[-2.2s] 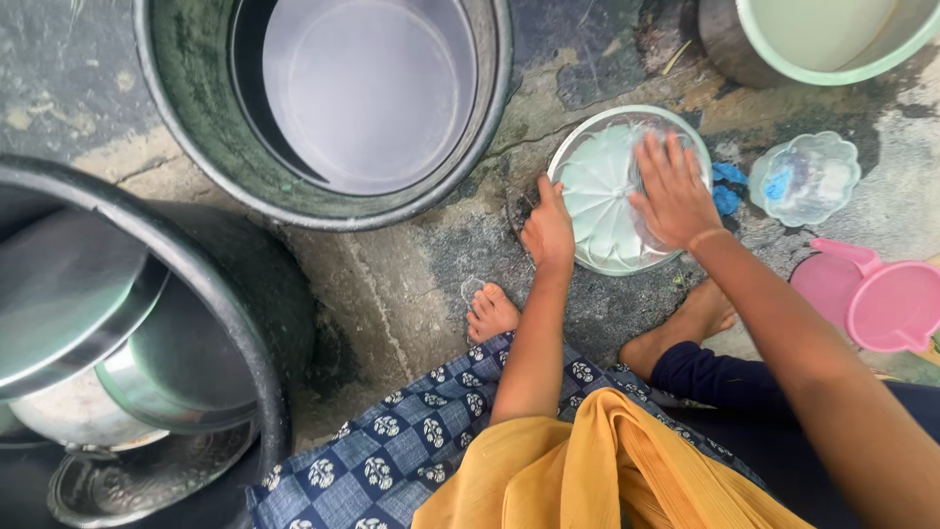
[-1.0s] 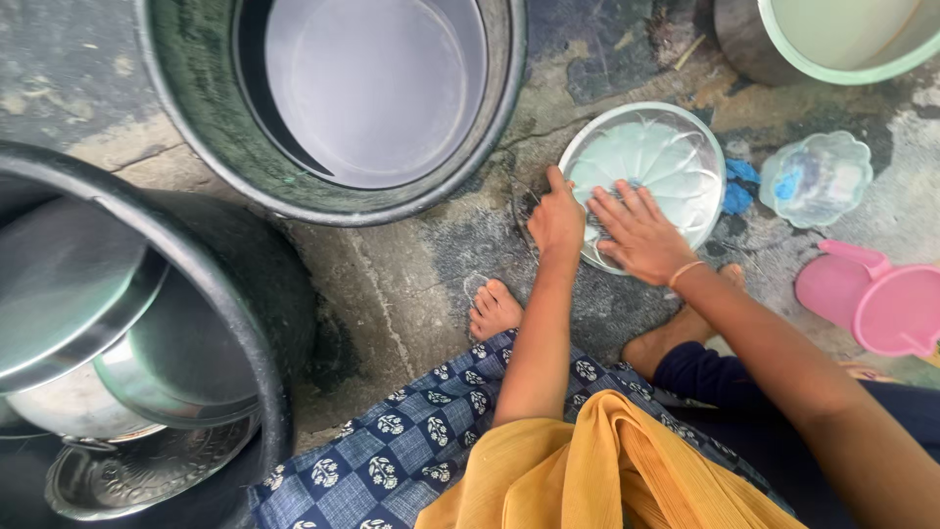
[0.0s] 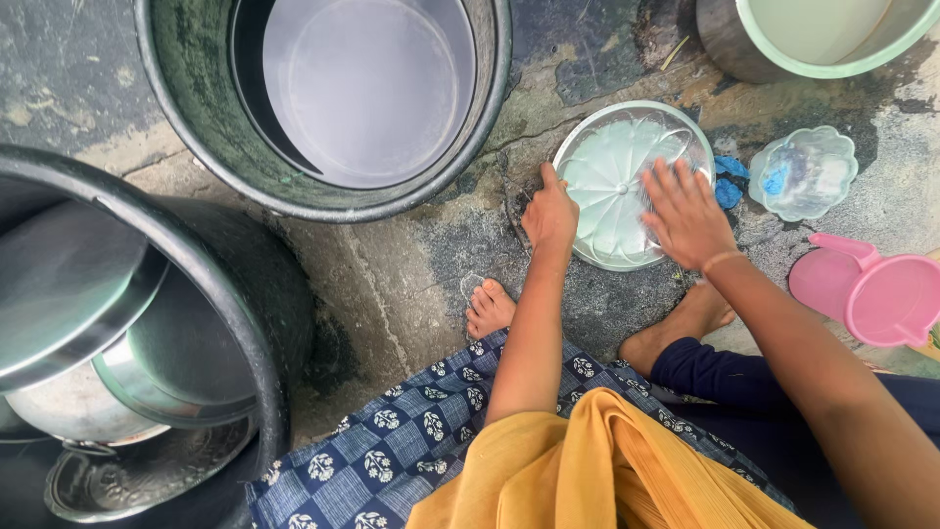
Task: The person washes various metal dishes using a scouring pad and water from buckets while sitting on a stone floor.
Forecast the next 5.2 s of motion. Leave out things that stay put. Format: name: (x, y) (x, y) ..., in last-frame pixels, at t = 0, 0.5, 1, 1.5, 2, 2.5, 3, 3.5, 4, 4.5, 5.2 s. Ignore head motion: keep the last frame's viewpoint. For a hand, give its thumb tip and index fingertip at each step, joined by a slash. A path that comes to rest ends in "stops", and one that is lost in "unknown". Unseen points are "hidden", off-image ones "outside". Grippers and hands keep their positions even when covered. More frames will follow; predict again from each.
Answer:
steel wool scouring pad: hidden hidden (675, 161) (681, 149) (687, 137) hidden hidden hidden (631, 210) (639, 187) (661, 202)
left hand: (563, 187)/(549, 174) (569, 194)/(548, 168) (574, 196)/(554, 159) (572, 195)/(553, 170) (586, 204)/(555, 186) (576, 197)/(550, 184) stops
right hand: (641, 220)/(641, 173) (588, 230)/(578, 186) (685, 174)/(685, 132) (604, 140)/(575, 101) (693, 149)/(714, 99) (584, 179)/(563, 134) (684, 167)/(721, 130) (639, 208)/(614, 170) (643, 224)/(625, 198) (644, 205)/(629, 178) (626, 165)/(606, 127)

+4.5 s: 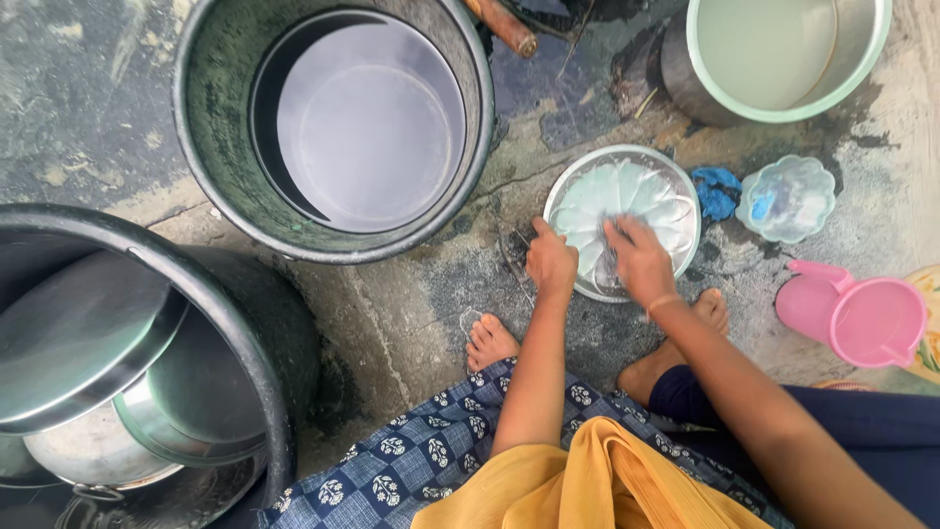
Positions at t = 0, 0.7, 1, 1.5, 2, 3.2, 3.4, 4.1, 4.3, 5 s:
round fluted steel plate: (621, 223) (624, 231) (620, 229) (622, 221) (620, 221) (623, 218) (624, 218) (608, 204) (624, 180) (693, 138)
steel wool scouring pad: (618, 234) (641, 246) (651, 252) hidden hidden hidden hidden (708, 192) (684, 227) hidden
left hand: (562, 246)/(543, 229) (566, 247)/(539, 231) (563, 246)/(537, 233) (555, 228)/(542, 228) (555, 232)/(540, 230) (565, 240)/(535, 214) (565, 239)/(538, 217) (506, 177)/(511, 175) (520, 146)/(544, 138) (616, 173)/(637, 143)
right hand: (625, 249)/(608, 226) (605, 214)/(582, 183) (638, 251)/(660, 220) (596, 230)/(573, 185) (592, 280)/(622, 241) (585, 182)/(589, 136) (568, 196)/(552, 160) (704, 193)/(710, 178) (690, 236)/(686, 222) (642, 188)/(649, 134)

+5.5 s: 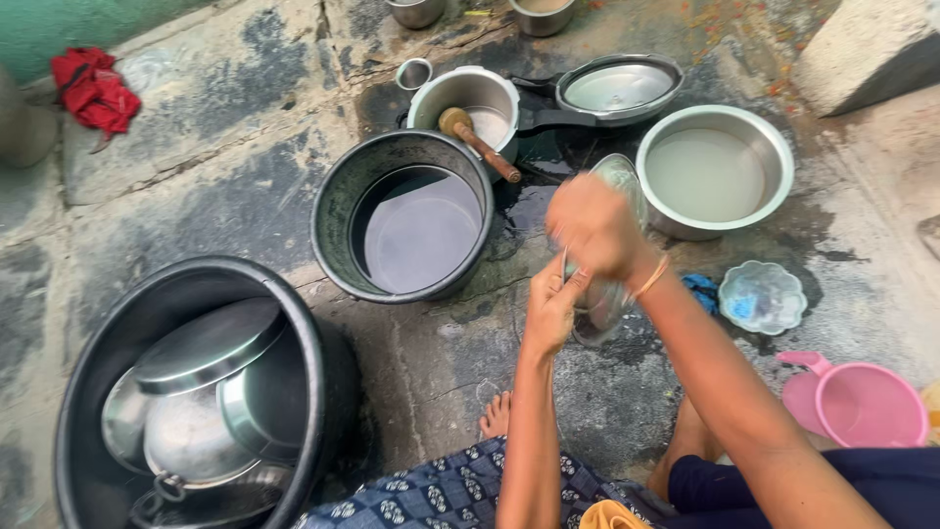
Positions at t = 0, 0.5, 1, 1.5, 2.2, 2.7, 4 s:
round fluted steel plate: (605, 250) (623, 208) (615, 204) (627, 213) (622, 261) (569, 261) (650, 199)
left hand: (586, 270)/(592, 266) (608, 279)/(612, 264) (599, 287)/(591, 286) (592, 292)/(592, 278) (608, 297)/(602, 282) (527, 260)/(545, 253) (478, 270)/(474, 267)
right hand: (555, 231)/(558, 230) (573, 252)/(582, 236) (560, 255)/(573, 250) (537, 272)/(561, 265) (583, 152)/(582, 165) (546, 275)/(547, 235) (743, 178)/(713, 180)

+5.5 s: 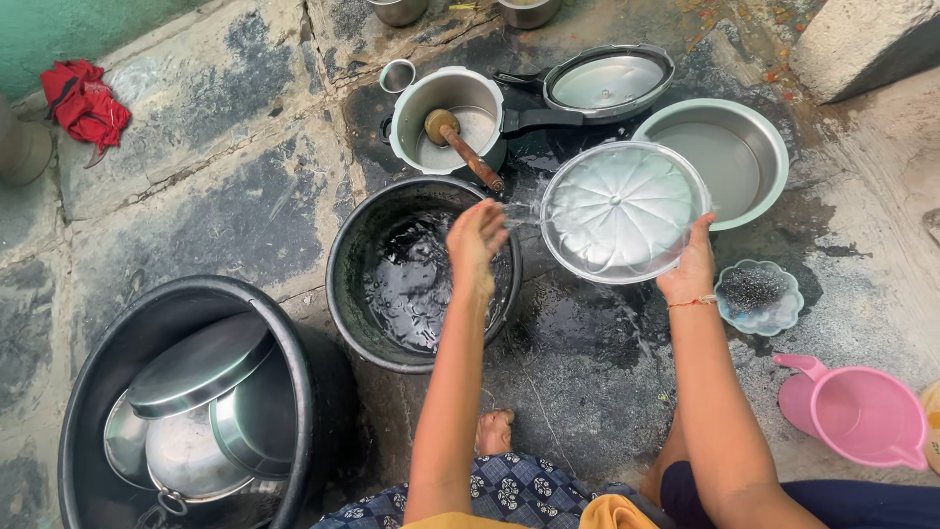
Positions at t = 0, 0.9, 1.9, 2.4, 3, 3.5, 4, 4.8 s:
round fluted steel plate: (624, 212) (620, 222) (613, 243) (599, 236) (644, 173) (643, 179) (615, 182) (665, 208)
left hand: (483, 209)/(492, 206) (540, 220)/(539, 209) (534, 243)/(587, 237) (517, 244)/(564, 230) (415, 225)/(416, 221) (521, 167)/(535, 164) (521, 192)/(542, 193) (562, 216)/(576, 205)
right hand: (714, 215)/(684, 205) (712, 193)/(678, 196) (655, 179)/(665, 162) (573, 201)/(589, 153) (740, 169)/(718, 164) (732, 189)/(721, 180) (701, 196)/(691, 194) (772, 181)/(677, 187)

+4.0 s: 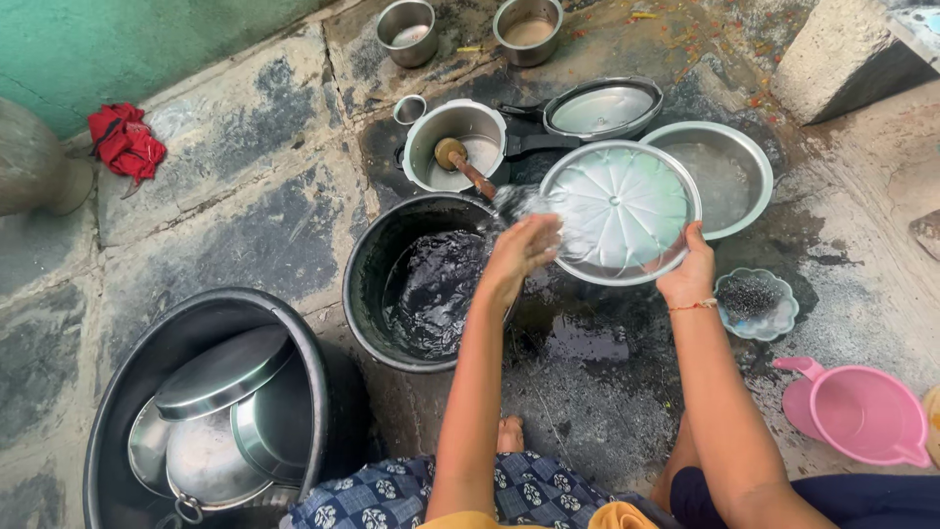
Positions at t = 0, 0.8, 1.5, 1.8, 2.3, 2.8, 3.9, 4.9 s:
round fluted steel plate: (618, 213) (665, 231) (649, 232) (641, 234) (625, 235) (621, 245) (636, 247) (484, 200)
left hand: (529, 219)/(549, 222) (568, 238)/(581, 227) (491, 234)/(518, 235) (571, 251)/(545, 230) (580, 284)/(577, 262) (579, 286)/(579, 265) (564, 255)/(547, 242) (451, 242)/(443, 211)
right hand: (701, 225)/(691, 224) (764, 206)/(676, 214) (715, 234)/(698, 221) (713, 229)/(697, 222) (600, 262)/(629, 214) (660, 213)/(679, 199) (698, 236)/(698, 228) (604, 251)/(607, 244)

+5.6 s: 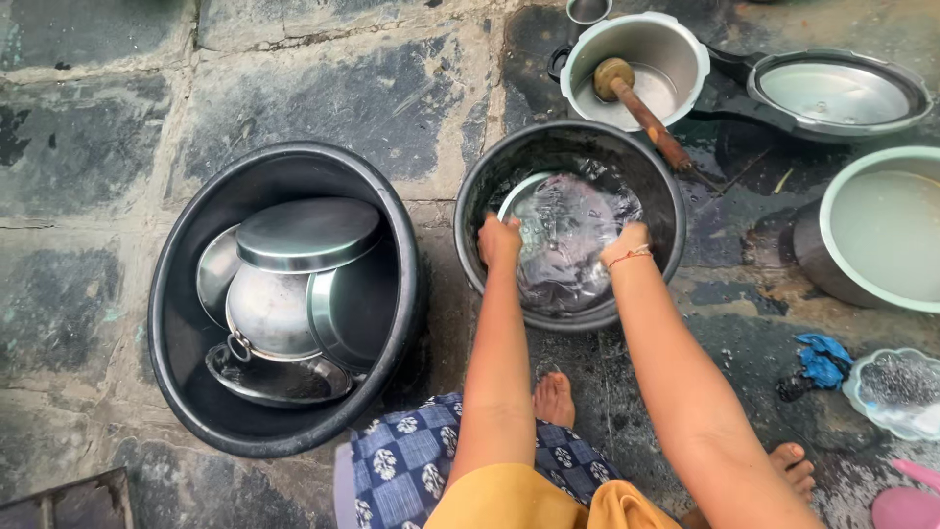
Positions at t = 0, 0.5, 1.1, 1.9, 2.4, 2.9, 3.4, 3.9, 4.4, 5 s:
round fluted steel plate: (566, 240) (559, 245) (549, 192) (126, 352) (138, 406) hidden hidden hidden hidden hidden
crumpled blue scrubbing cloth: (822, 360) (822, 360) (822, 360) (822, 360) (822, 360) (822, 360) (822, 360) (812, 366) (803, 372) (754, 367)
wooden masher: (639, 110) (639, 110) (639, 110) (639, 110) (639, 110) (639, 110) (639, 110) (639, 110) (640, 121) (679, 98)
left hand: (517, 224)/(500, 222) (511, 220)/(511, 227) (524, 169)/(506, 169) (123, 378)/(93, 346) (109, 432)/(67, 417) (293, 378)/(257, 396) (425, 331)/(408, 284) (712, 253)/(675, 239) (677, 194)/(689, 174) (732, 97)/(729, 68)
right hand: (602, 200)/(589, 202) (534, 236)/(526, 244) (574, 248)/(572, 253) (541, 251)/(558, 257) (543, 247)/(557, 248) (535, 293)/(545, 286) (563, 295)/(549, 295) (783, 368)/(797, 338) (769, 399)/(786, 354) (791, 354)/(771, 354)

